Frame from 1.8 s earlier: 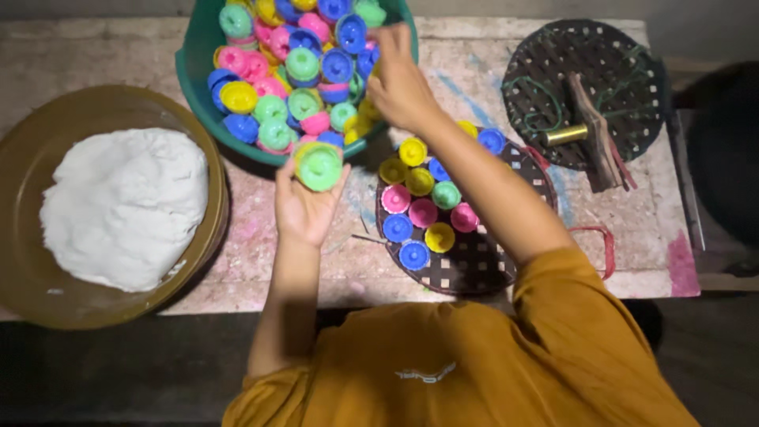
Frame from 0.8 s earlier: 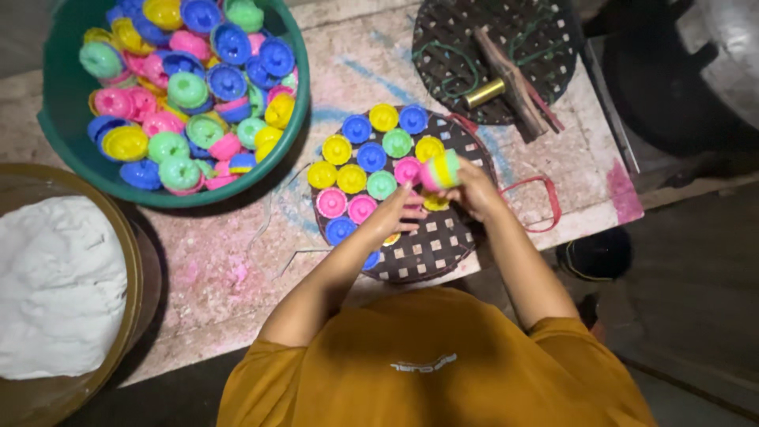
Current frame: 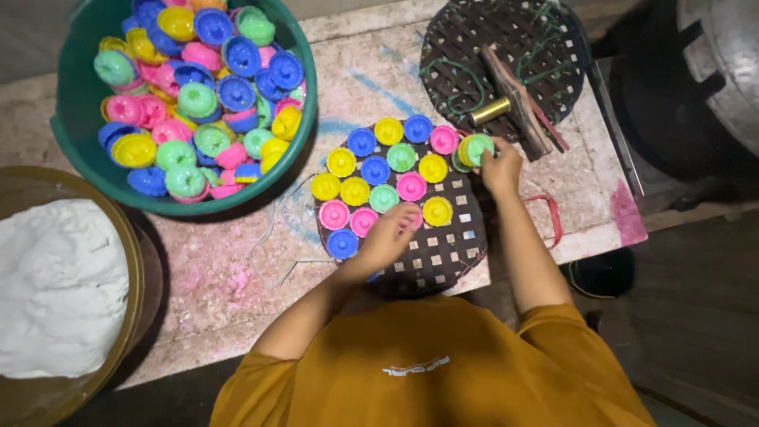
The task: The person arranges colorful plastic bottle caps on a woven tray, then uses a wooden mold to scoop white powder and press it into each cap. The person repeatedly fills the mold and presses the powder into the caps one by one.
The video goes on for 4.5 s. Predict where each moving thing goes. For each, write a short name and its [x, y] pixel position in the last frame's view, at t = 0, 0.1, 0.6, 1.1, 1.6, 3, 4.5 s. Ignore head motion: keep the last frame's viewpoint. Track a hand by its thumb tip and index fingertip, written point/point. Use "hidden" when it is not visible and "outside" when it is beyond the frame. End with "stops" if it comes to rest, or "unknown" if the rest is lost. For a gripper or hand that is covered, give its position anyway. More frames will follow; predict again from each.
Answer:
yellow plastic cap: [438, 211] [438, 211] [450, 199] [462, 187] [465, 186] [457, 188] [457, 188]
yellow plastic cap: [466, 151] [475, 157] [483, 170] stops
green plastic cap: [478, 149] [488, 156] [491, 181] [495, 195] [488, 199] hidden hidden
left hand: [413, 227]/[417, 213] [429, 230]/[435, 216] [443, 201]/[444, 201] [457, 199]/[462, 158] [477, 198]/[474, 153] [162, 96]/[166, 76] [180, 179]/[151, 162]
right hand: [485, 150]/[484, 143] [494, 156]/[497, 147] [500, 180]/[503, 172] [505, 190]/[505, 182] [512, 190]/[516, 174] [449, 186]/[447, 168] [461, 204]/[465, 196]

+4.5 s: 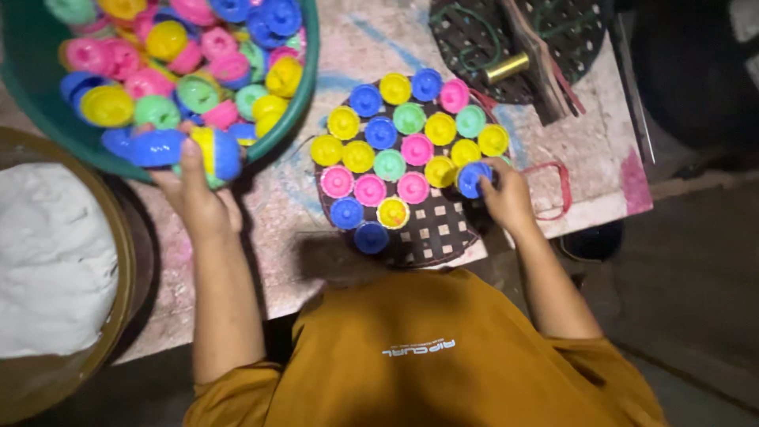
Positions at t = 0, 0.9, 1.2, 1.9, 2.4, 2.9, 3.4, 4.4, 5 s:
blue plastic cap: [474, 180] [482, 198] [484, 204] stops
blue plastic cap: hidden [432, 211] [446, 219] [438, 204] stops
yellow plastic cap: hidden hidden [436, 236] [467, 235] [474, 237] [442, 237] [442, 237] [433, 236] [372, 222]
yellow plastic cap: hidden hidden hidden [445, 228] [433, 242] [418, 245] [461, 265] hidden [377, 243]
green plastic cap: hidden [430, 225] [409, 236] [418, 237] [403, 242] [390, 247] [420, 275] [389, 246] [389, 246]
left hand: [191, 150]/[151, 131] [461, 239]/[448, 194] [442, 247]/[436, 211] [442, 223]/[446, 210] [432, 255]/[437, 226] [421, 262]/[414, 230] [433, 288]/[432, 275] [395, 236]/[380, 199] [246, 137]/[273, 112]
right hand: [479, 174]/[483, 165] [476, 221]/[481, 196] [471, 212]/[472, 198] [477, 248]/[475, 224] [487, 235]/[493, 225] [457, 237]/[455, 222] [477, 282]/[471, 272] [429, 234]/[427, 216] [294, 153]/[276, 133]

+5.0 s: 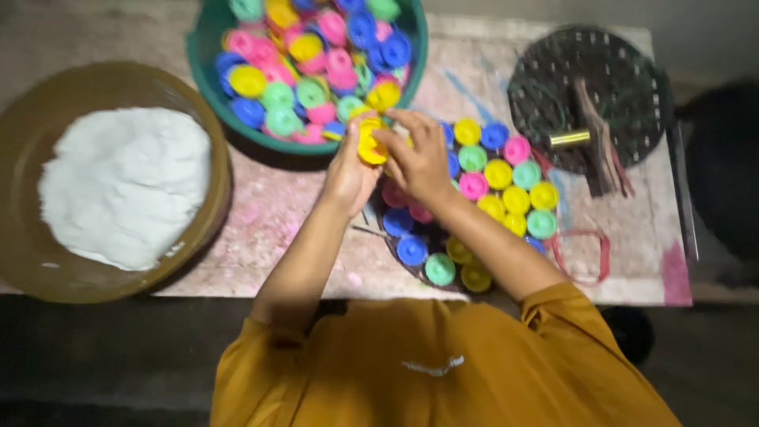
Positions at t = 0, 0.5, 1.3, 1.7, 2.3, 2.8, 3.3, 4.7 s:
wooden press with brass cylinder: [591, 136] [591, 136] [591, 136] [591, 136] [591, 136] [591, 136] [591, 136] [475, 228]
left hand: [351, 125]/[378, 111] [283, 68]/[290, 38] [401, 217]/[400, 187] [437, 251]/[431, 204] [323, 69]/[317, 37] [311, 61]/[319, 27] [365, 151]/[353, 106] [534, 264]/[532, 206]
right hand: [388, 149]/[382, 127] [326, 73]/[310, 50] [427, 211]/[427, 203] [437, 245]/[437, 234] [349, 105]/[320, 76] [317, 71]/[313, 57] [400, 128]/[394, 121] [558, 248]/[560, 222]

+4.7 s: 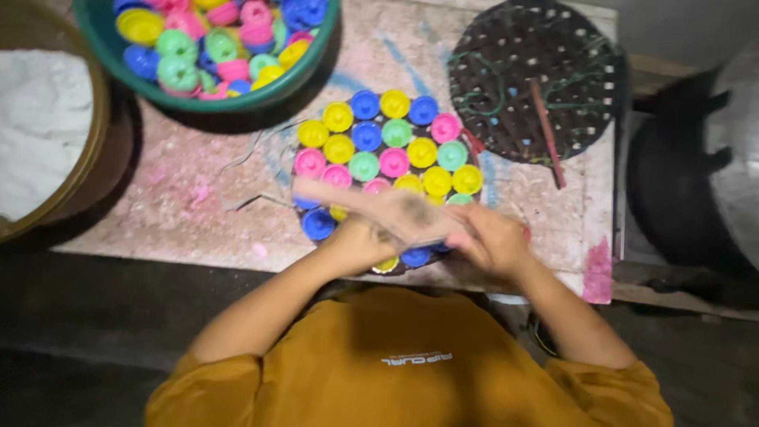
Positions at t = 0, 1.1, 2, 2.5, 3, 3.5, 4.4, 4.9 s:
wooden press with brass cylinder: [403, 219] [266, 219] outside outside outside outside outside outside
flat red stick: [547, 133] [548, 110] outside outside outside outside outside outside
left hand: [415, 249]/[423, 191] [291, 244]/[301, 235] outside outside outside outside outside outside
right hand: [453, 238]/[457, 210] [542, 124]/[553, 109] outside outside outside outside outside outside

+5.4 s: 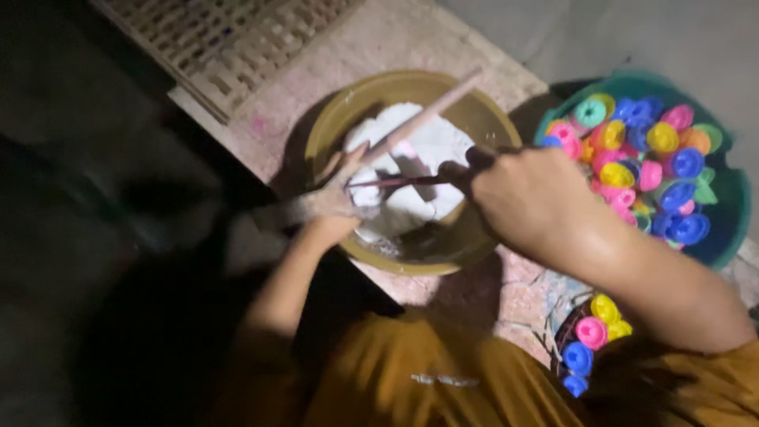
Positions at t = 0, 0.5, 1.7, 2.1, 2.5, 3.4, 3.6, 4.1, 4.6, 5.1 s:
wooden press with brass cylinder: [346, 190] [348, 187] [346, 151] [346, 155] [389, 166] [695, 370] outside outside outside [714, 421]
flat red stick: [409, 181] [415, 191] [428, 195] [399, 186] [396, 188] [388, 192] stops
left hand: [367, 209]/[356, 153] [381, 201]/[368, 152] [374, 165]/[341, 110] [348, 164]/[328, 128] [393, 212]/[397, 208] [667, 406]/[693, 343] outside [724, 357]/[745, 367] [655, 338]/[663, 344] [654, 327]/[661, 336]
right hand: [507, 207]/[522, 215] [478, 214]/[483, 212] [457, 213]/[441, 192] [455, 211]/[436, 176] [481, 160]/[473, 111] [728, 418]/outside outside outside outside outside

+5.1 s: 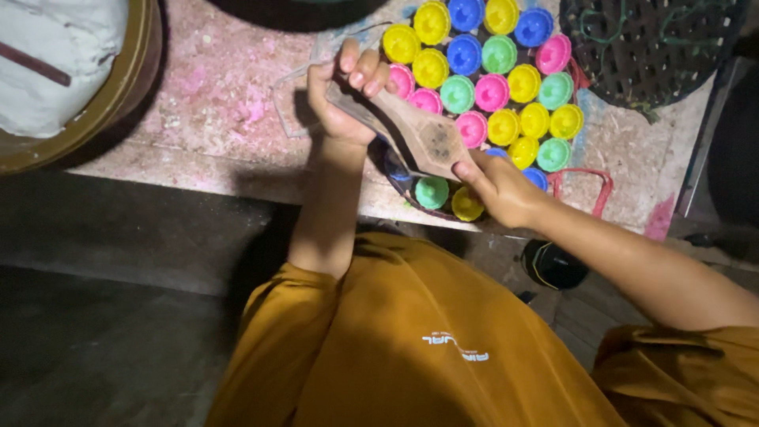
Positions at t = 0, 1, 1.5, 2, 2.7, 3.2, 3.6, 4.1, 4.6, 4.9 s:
wooden press with brass cylinder: [427, 142] [438, 130] [444, 124] [453, 111] [439, 131] [442, 128] [452, 122] [460, 134] [458, 125] [455, 112]
left hand: [330, 67]/[344, 74] [350, 48]/[363, 56] [347, 39]/[381, 47] [389, 129]/[392, 92] [353, 43]/[372, 69] [376, 72]/[391, 84] [384, 153]/[388, 114] [413, 36]/[431, 29] [388, 34]/[394, 61] [389, 15]/[395, 44]
right hand: [460, 165]/[453, 160] [469, 151]/[473, 170] [475, 147]/[473, 168] [478, 142]/[469, 155] [471, 147]/[475, 171] [473, 151]/[475, 169] [480, 149]/[466, 159] [499, 147]/[493, 187] [486, 145]/[486, 155] [482, 134]/[491, 147]

